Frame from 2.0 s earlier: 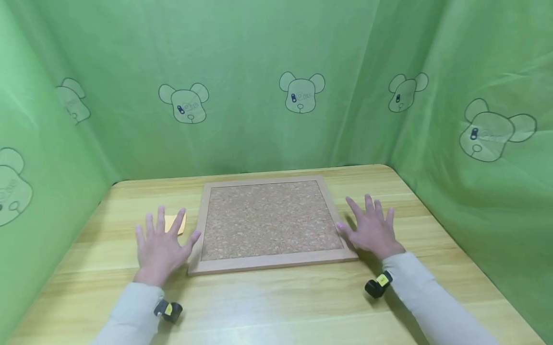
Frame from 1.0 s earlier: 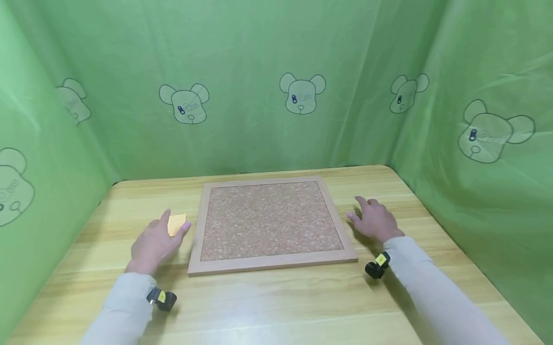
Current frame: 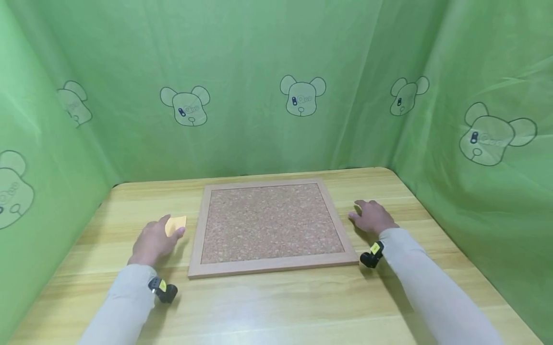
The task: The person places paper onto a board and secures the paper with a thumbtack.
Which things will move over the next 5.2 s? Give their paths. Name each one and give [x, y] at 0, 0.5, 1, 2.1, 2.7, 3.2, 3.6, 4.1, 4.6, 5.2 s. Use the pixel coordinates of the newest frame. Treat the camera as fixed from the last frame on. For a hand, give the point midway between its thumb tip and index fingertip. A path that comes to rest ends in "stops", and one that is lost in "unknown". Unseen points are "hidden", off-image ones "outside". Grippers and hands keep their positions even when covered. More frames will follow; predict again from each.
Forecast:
orange square paper note: [175, 226] [175, 226] [173, 227] [174, 227] [175, 230] [174, 230] [176, 228] [177, 225] [184, 218] [191, 216]
left hand: [192, 221] [193, 221] [193, 226] [189, 234] [180, 234] [180, 234] [180, 233] [181, 228] [187, 221] [196, 219]
right hand: [364, 207] [364, 209] [365, 212] [367, 213] [371, 217] [374, 218] [375, 217] [372, 213] stops

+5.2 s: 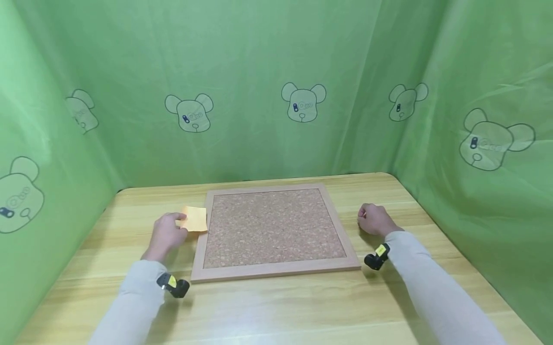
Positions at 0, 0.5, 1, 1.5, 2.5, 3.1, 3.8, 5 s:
orange square paper note: [194, 219] [199, 219] [202, 218] [207, 217] [221, 218] [229, 217] [239, 216] [255, 216]
small pink thumbtack: hidden hidden [350, 211] [348, 210] [337, 208] [330, 209] [323, 206] [312, 206]
left hand: [199, 223] [203, 223] [208, 223] [210, 221] [226, 221] [233, 220] [242, 221] [260, 221]
right hand: [371, 218] [367, 217] [361, 214] [359, 212] [348, 212] [341, 213] [333, 212] [323, 211]

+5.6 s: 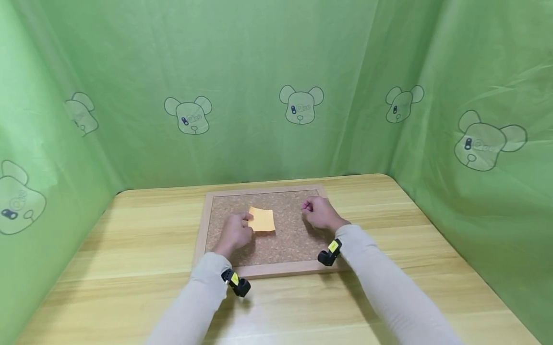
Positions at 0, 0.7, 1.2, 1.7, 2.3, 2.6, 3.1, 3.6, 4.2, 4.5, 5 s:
orange square paper note: [261, 219] [272, 223] [273, 226] stops
small pink thumbtack: [306, 206] [301, 207] [294, 209] [285, 211] [275, 213] [273, 214] [273, 213] hidden hidden hidden hidden
left hand: [265, 224] [277, 226] [278, 228] [280, 232] stops
right hand: [316, 211] [311, 213] [305, 214] [297, 215] [287, 218] [285, 218] [287, 218] [289, 216] [289, 217] [287, 218] [292, 219]

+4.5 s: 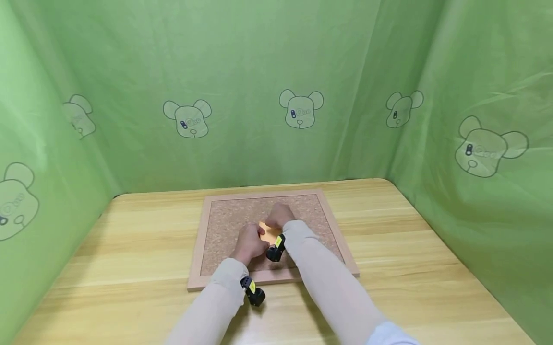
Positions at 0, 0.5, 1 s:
right hand: [286, 223] [291, 223] [298, 222]

